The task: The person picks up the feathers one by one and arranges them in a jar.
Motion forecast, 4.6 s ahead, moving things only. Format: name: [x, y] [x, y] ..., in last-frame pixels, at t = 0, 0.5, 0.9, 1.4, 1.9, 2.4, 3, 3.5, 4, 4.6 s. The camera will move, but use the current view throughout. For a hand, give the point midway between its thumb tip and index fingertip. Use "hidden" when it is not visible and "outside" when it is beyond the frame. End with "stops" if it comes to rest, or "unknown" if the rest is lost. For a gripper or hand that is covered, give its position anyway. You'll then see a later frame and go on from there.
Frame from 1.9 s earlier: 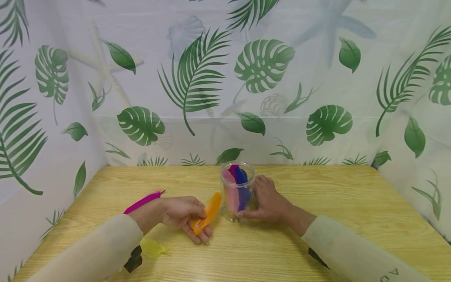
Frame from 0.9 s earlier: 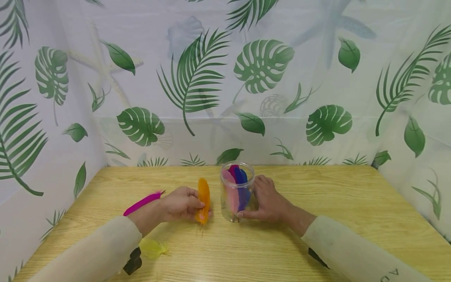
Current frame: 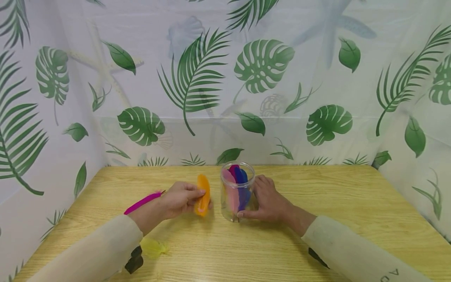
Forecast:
orange feather: [204, 195] [200, 190] [198, 187] [197, 180] [199, 175] [208, 170] [235, 147] [238, 192] stops
left hand: [215, 189] [212, 180] [213, 173] [217, 165] [221, 155] [229, 146] [249, 122] [254, 135] [242, 138] [217, 147]

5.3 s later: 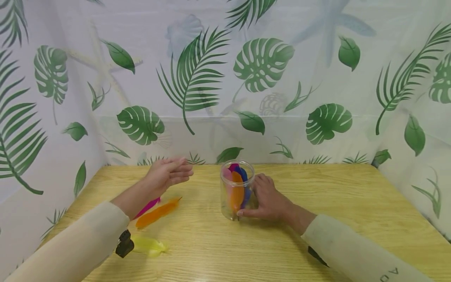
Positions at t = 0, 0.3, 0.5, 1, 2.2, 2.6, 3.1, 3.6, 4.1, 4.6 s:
orange feather: [158, 213] [158, 213] [158, 213] [158, 213] [155, 217] [153, 219] [163, 217] [167, 212] stops
left hand: [197, 158] [191, 163] [188, 167] [184, 177] [184, 201] [185, 203] [180, 196] stops

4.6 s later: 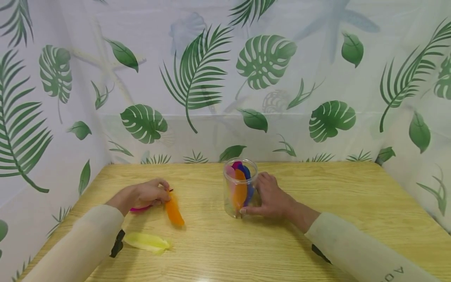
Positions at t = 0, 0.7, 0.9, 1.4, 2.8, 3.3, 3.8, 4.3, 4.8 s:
orange feather: [174, 209] [181, 207] [179, 205] [183, 185] [176, 184] [181, 186] [184, 186] [183, 186] [189, 183]
left hand: [183, 191] [183, 195] [184, 195] [184, 189] [193, 180] [197, 182] [200, 183] [202, 182] [208, 178]

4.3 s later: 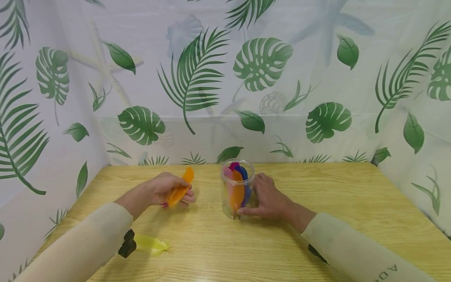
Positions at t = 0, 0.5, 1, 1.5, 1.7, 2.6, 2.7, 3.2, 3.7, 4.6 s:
orange feather: [181, 187] [187, 185] [192, 183] [195, 180] [198, 200] [208, 172] [211, 164] [222, 143] [229, 155] [232, 189]
left hand: [200, 183] [206, 179] [210, 177] [212, 170] [215, 174] [219, 146] [220, 139] [225, 119] [237, 128] [228, 135]

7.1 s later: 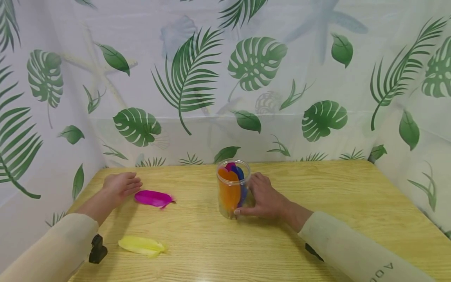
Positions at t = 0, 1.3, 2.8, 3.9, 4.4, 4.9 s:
magenta feather: [153, 198] [154, 199] [158, 194] [168, 181] [176, 169] [191, 160]
left hand: [151, 171] [157, 194] [167, 182] [174, 169] [182, 158] [195, 149]

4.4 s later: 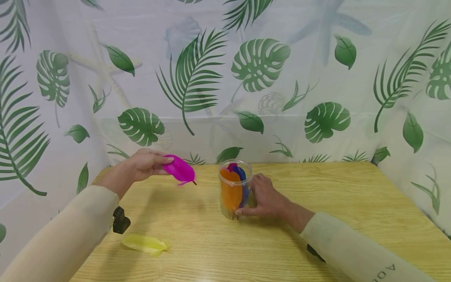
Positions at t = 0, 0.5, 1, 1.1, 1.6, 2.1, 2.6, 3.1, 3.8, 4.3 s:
magenta feather: [179, 168] [194, 159] [210, 155] [212, 155] [226, 162] [233, 191] stops
left hand: [185, 158] [198, 149] [213, 145] [215, 144] [230, 146] [234, 143] [223, 145] [202, 162] [177, 184] [158, 197]

